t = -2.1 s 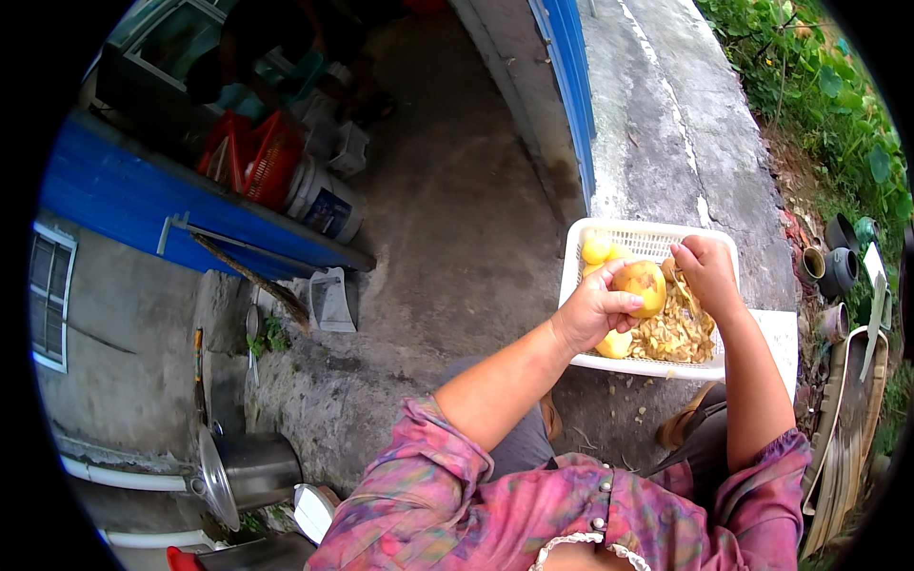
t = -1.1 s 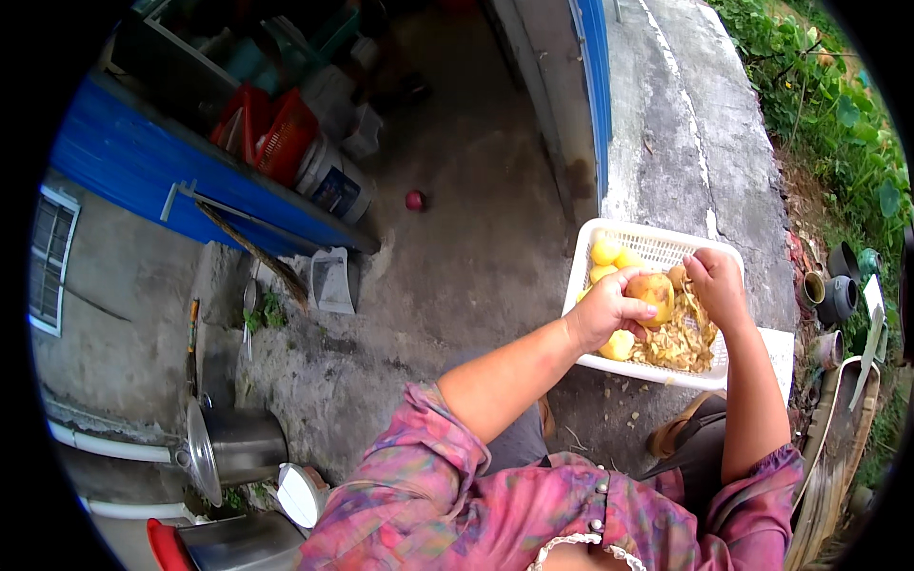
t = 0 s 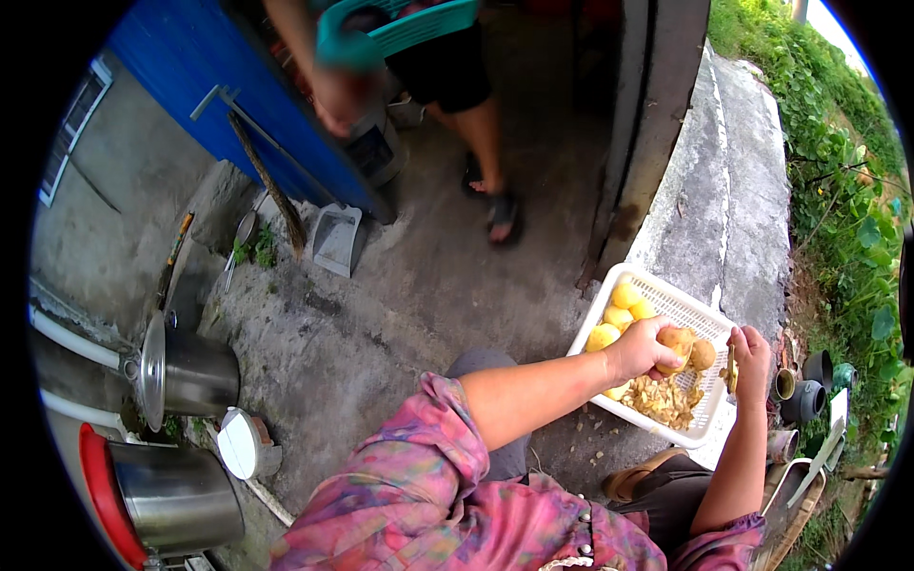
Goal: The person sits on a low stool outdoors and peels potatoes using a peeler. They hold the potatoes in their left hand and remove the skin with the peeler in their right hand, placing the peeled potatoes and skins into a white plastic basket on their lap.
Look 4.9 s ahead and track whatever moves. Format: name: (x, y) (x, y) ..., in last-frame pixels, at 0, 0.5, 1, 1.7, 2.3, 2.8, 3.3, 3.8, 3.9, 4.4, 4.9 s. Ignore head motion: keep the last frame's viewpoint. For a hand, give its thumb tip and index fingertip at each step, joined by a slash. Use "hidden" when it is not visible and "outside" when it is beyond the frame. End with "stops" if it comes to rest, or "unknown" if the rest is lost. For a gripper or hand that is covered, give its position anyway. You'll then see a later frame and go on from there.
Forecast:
right hand: (736, 326)/(731, 343) (737, 326)/(734, 344) (734, 327)/(733, 345) (732, 328)/(731, 346) (726, 328)/(726, 340) (724, 329)/(723, 344) (724, 331)/(724, 344) stops

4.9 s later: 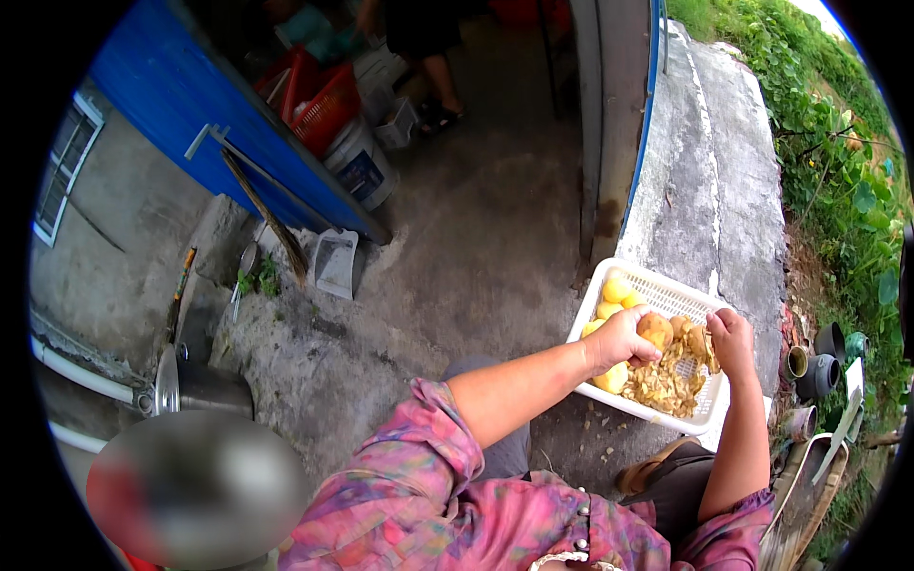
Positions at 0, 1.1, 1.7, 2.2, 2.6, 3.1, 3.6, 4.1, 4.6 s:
large yellow potato: (654, 333) (655, 330) (660, 338) (659, 352) (661, 343) (655, 349) (653, 337) (656, 336) (663, 343)
metal peeler with wooden handle: (711, 347) (715, 347) (716, 347) (714, 345) (686, 346) (686, 334) (665, 352) (664, 351) (701, 327)
left hand: (657, 356)/(666, 326) (662, 351)/(667, 321) (664, 365)/(669, 334) (662, 377)/(673, 348) (663, 373)/(683, 335) (653, 378)/(671, 342) (659, 364)/(676, 331) (658, 361)/(679, 330) (661, 373)/(682, 339)
right hand: (710, 316)/(714, 328) (713, 313)/(715, 326) (714, 312)/(715, 324) (712, 312)/(714, 318) (699, 306)/(706, 320) (698, 301)/(705, 314) (681, 305)/(692, 320) (682, 302)/(690, 319) (713, 296)/(717, 312)

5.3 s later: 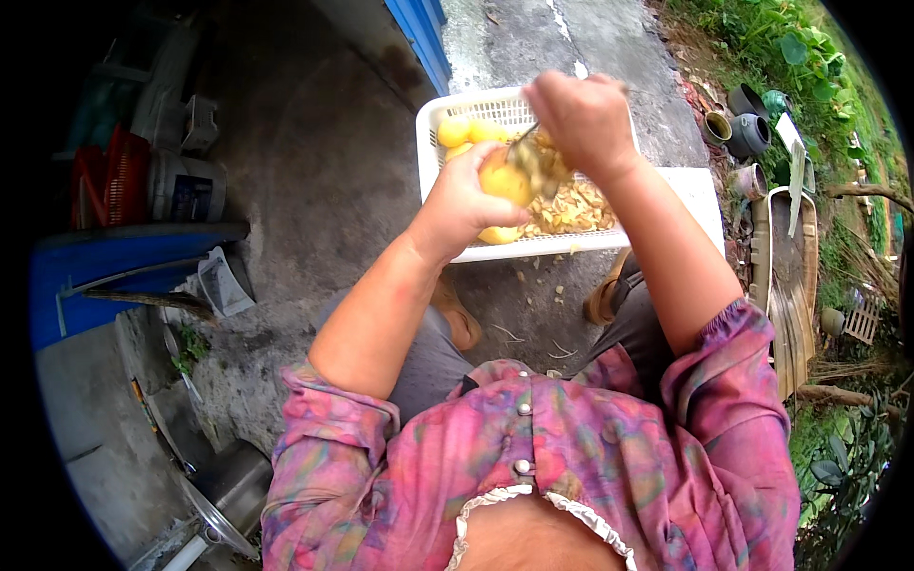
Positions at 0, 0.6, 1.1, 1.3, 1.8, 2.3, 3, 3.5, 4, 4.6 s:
large yellow potato: (506, 177) (520, 181) (517, 174) (503, 165) (505, 170) (514, 182) (530, 205) (519, 180) (525, 168) (513, 176)
metal peeler with wooden handle: (537, 144) (564, 114) (572, 109) (524, 165) (530, 151) (562, 120) (562, 123) (580, 149) (547, 173) (542, 146)
left hand: (525, 211)/(529, 157) (532, 220)/(533, 154) (539, 217)/(535, 154) (529, 207)/(524, 148) (527, 208)/(520, 145) (517, 222)/(523, 150) (526, 231)/(562, 148) (518, 210)/(529, 143) (540, 203)/(548, 160) (523, 210)/(530, 154)
right hand: (531, 89)/(558, 100) (561, 71)/(582, 89) (557, 65)/(579, 85) (513, 100)/(543, 112) (520, 88)/(546, 101) (548, 72)/(573, 88) (566, 88)/(579, 95) (601, 126)/(598, 123) (531, 110)/(557, 116) (538, 92)/(558, 101)

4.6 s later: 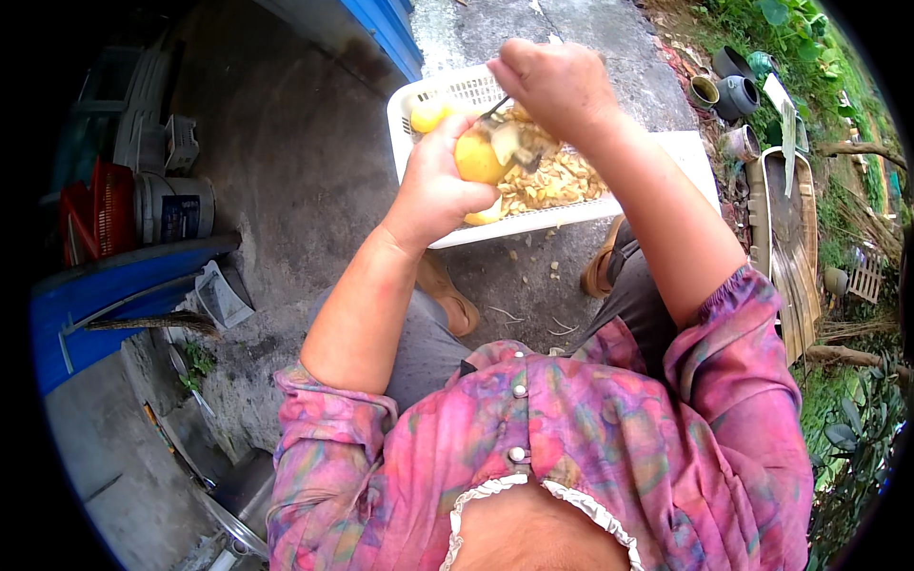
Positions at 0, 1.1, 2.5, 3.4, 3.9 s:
metal peeler with wooden handle: (511, 120) (527, 97) (513, 133) (524, 110) (521, 115)
right hand: (499, 65)/(523, 72) (512, 48)/(536, 54) (489, 69)/(520, 69) (506, 65)/(521, 66) (499, 64)/(524, 69)

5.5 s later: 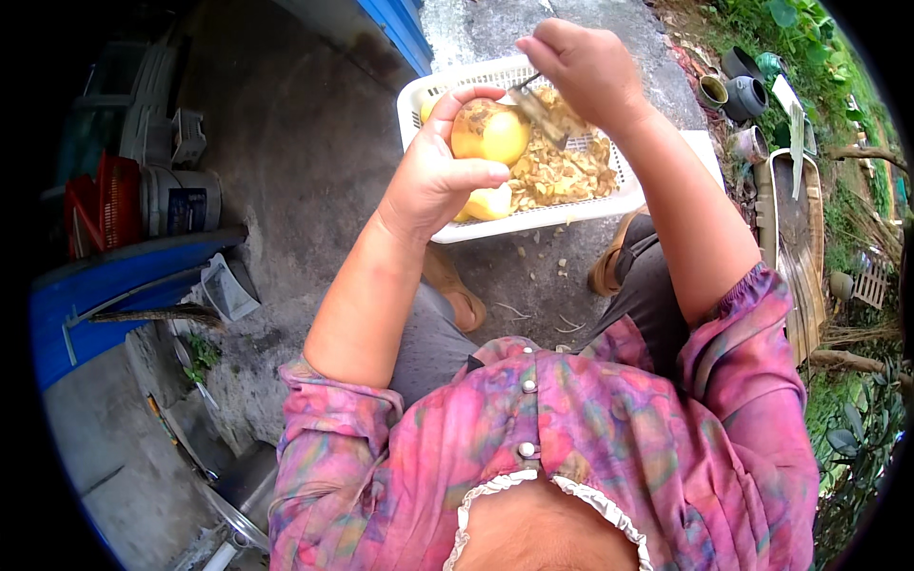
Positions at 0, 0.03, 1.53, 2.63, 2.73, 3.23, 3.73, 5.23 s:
large yellow potato: (488, 134) (488, 135) (488, 147) (507, 163) (497, 149) (487, 143) (488, 145) (485, 136)
metal peeler with wooden handle: (538, 97) (535, 102) (517, 152) (566, 84) (534, 114) (533, 123) (539, 103) (530, 129)
left hand: (509, 171)/(502, 97) (507, 167)/(501, 97) (525, 185)/(512, 118) (522, 204)/(529, 136) (518, 191)/(522, 126) (500, 173)/(511, 123) (501, 173)/(517, 125) (503, 168)/(512, 117)
right hand: (522, 43)/(543, 51) (515, 48)/(539, 55) (482, 93)/(513, 93) (544, 43)/(570, 53) (511, 56)/(541, 63) (504, 61)/(536, 66) (518, 47)/(548, 57) (494, 70)/(531, 79)

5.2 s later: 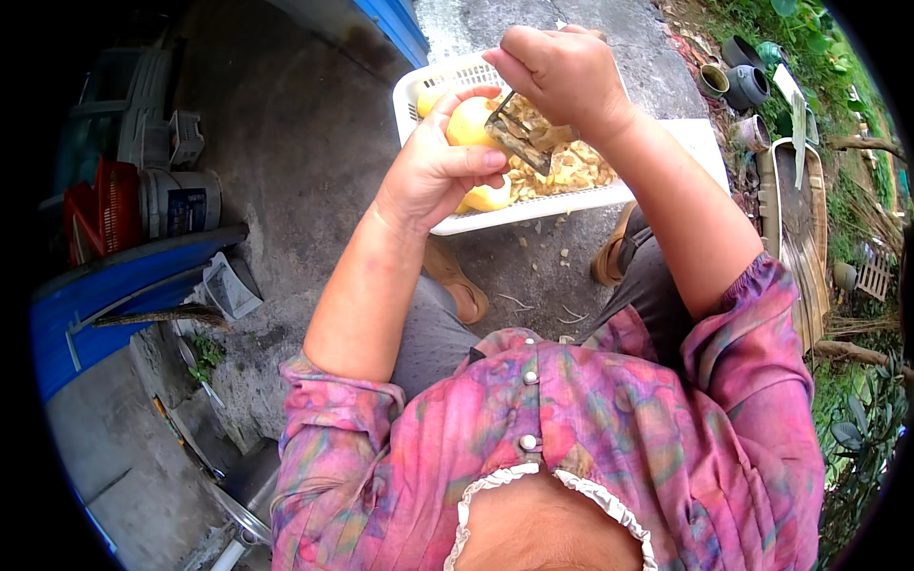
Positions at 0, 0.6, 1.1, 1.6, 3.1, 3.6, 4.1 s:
large yellow potato: (478, 127) (483, 144) (496, 157) (496, 161) (484, 138) (489, 126) (492, 143)
metal peeler with wooden handle: (524, 118) (531, 129) (542, 145) (540, 126) (534, 114) (535, 112) (521, 139)
left hand: (497, 158)/(506, 107) (499, 191)/(521, 114) (505, 205)/(535, 133) (508, 210)/(529, 134) (482, 151)/(502, 99) (468, 131)/(496, 88) (495, 170)/(523, 117)
right hand: (486, 60)/(524, 68) (492, 61)/(519, 63) (487, 79)/(519, 76) (504, 51)/(537, 57) (491, 55)/(519, 60) (496, 51)/(527, 56) (479, 73)/(518, 72)

